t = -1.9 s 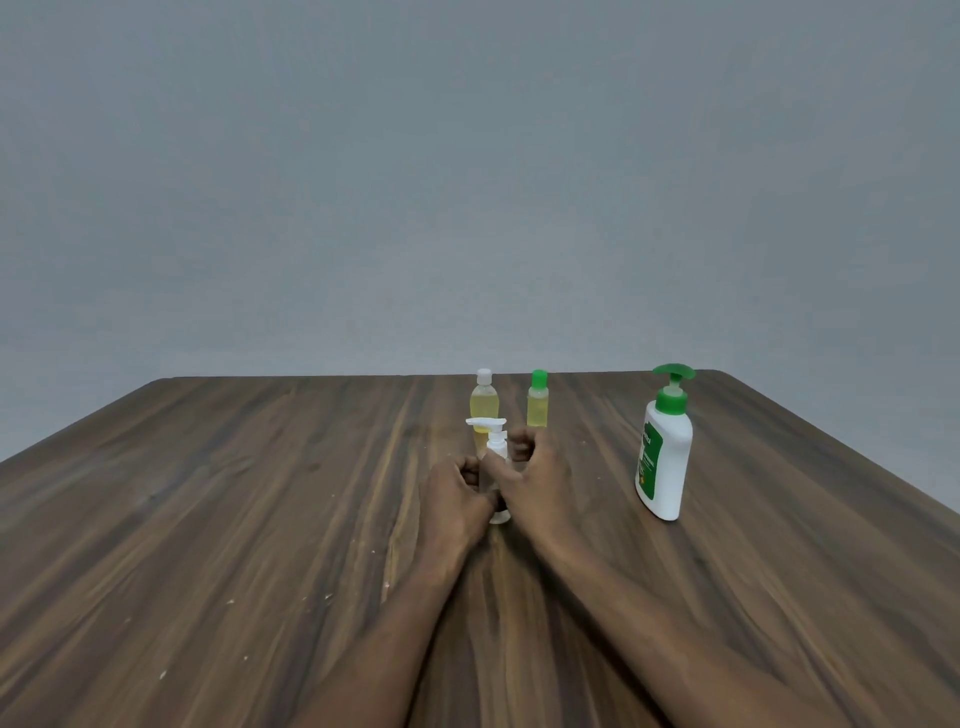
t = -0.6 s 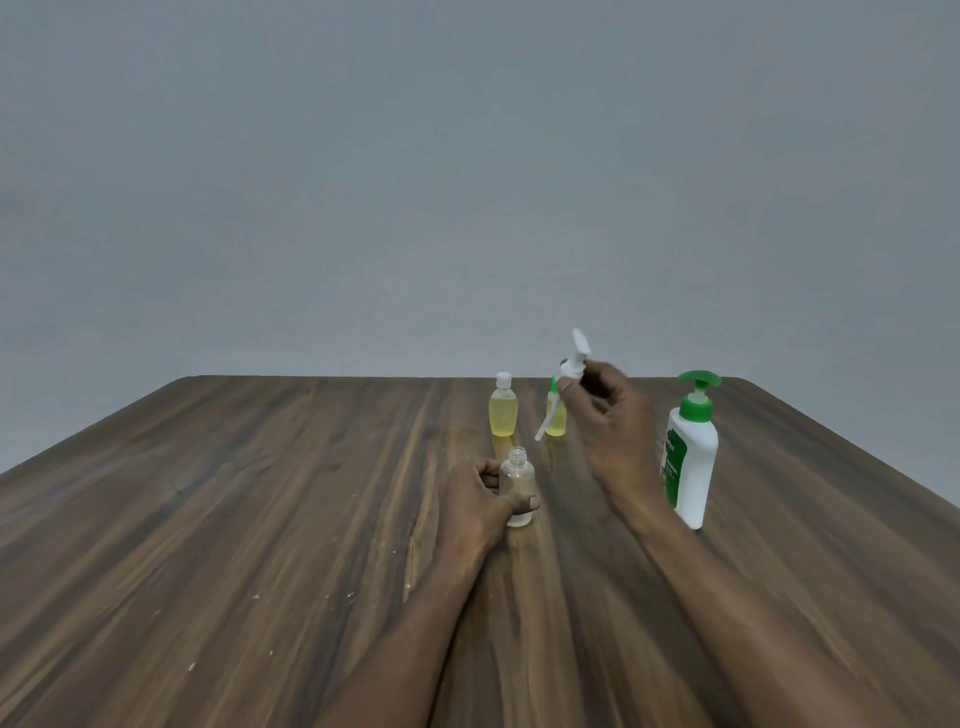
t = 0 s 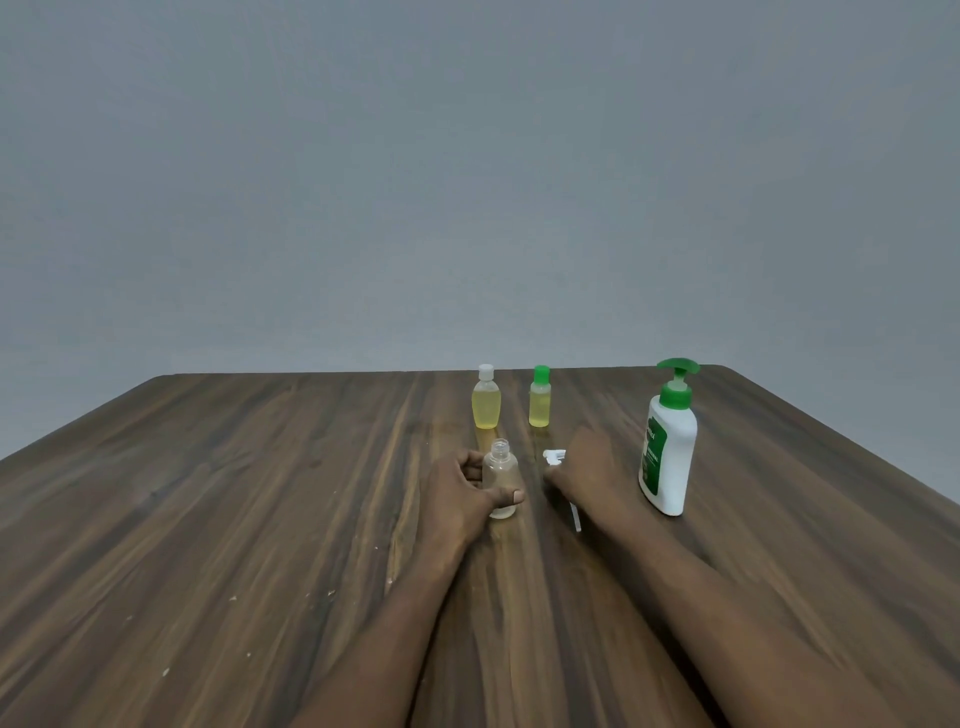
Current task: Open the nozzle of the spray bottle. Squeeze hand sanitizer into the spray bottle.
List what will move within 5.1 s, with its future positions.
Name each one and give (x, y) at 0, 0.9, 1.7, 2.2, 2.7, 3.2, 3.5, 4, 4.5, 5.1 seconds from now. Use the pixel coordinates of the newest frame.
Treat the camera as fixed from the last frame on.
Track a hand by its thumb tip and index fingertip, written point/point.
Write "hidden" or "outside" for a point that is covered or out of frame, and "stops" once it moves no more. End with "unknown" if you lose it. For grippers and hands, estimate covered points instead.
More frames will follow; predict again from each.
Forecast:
small clear plastic bottle: (501, 482) (499, 479) (492, 477) (515, 431) (507, 452) (522, 430) (524, 426) (526, 410) (539, 404) (551, 401)
white sanitizer bottle with green pump: (669, 449) (669, 449) (648, 448) (631, 449) (610, 450) (612, 457) (610, 458) (609, 458) (615, 453) (618, 453)
left hand: (520, 498)/(490, 466) (516, 508)/(488, 465) (504, 499)/(489, 453) (530, 450)/(526, 412) (516, 480)/(499, 425) (527, 456)/(519, 411) (533, 446)/(521, 400) (527, 443)/(510, 400) (535, 438)/(515, 394) (546, 432)/(526, 390)
right hand: (551, 470)/(569, 471) (642, 399)/(663, 380) (615, 428)/(675, 350) (595, 439)/(637, 361) (582, 428)/(623, 360) (578, 443)/(611, 358) (574, 447)/(604, 362) (562, 439)/(600, 361) (565, 428)/(610, 360) (578, 425)/(619, 365)

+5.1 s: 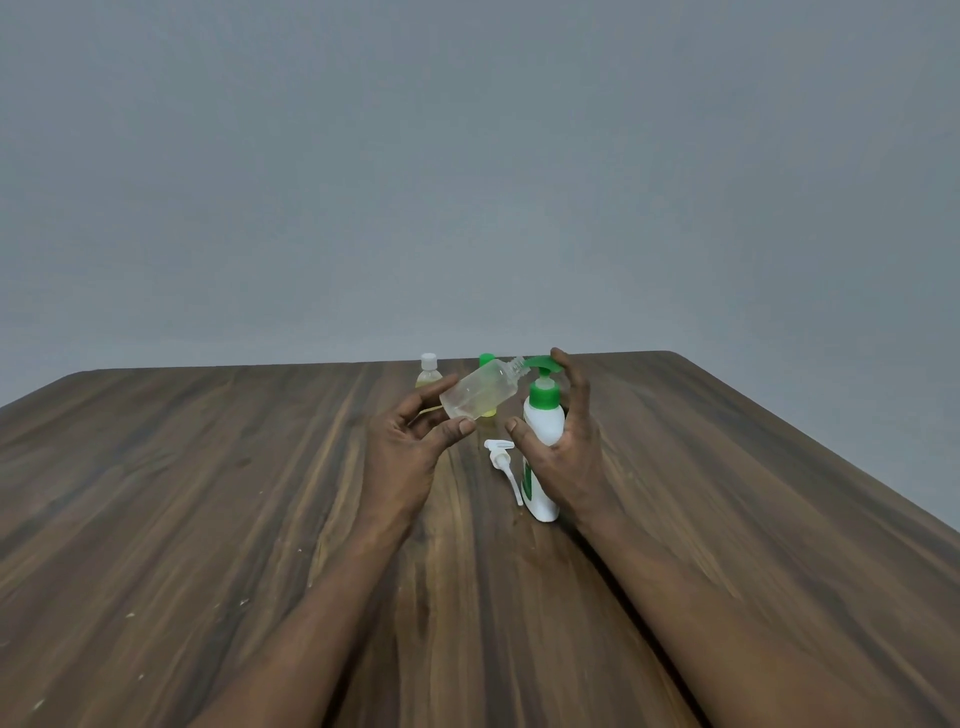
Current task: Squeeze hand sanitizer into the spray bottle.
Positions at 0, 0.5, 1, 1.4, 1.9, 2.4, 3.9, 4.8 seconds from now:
left hand: (476, 422)/(457, 378) (468, 429)/(450, 384) (467, 433)/(451, 387) (462, 431)/(447, 386) (460, 429)/(441, 388) stops

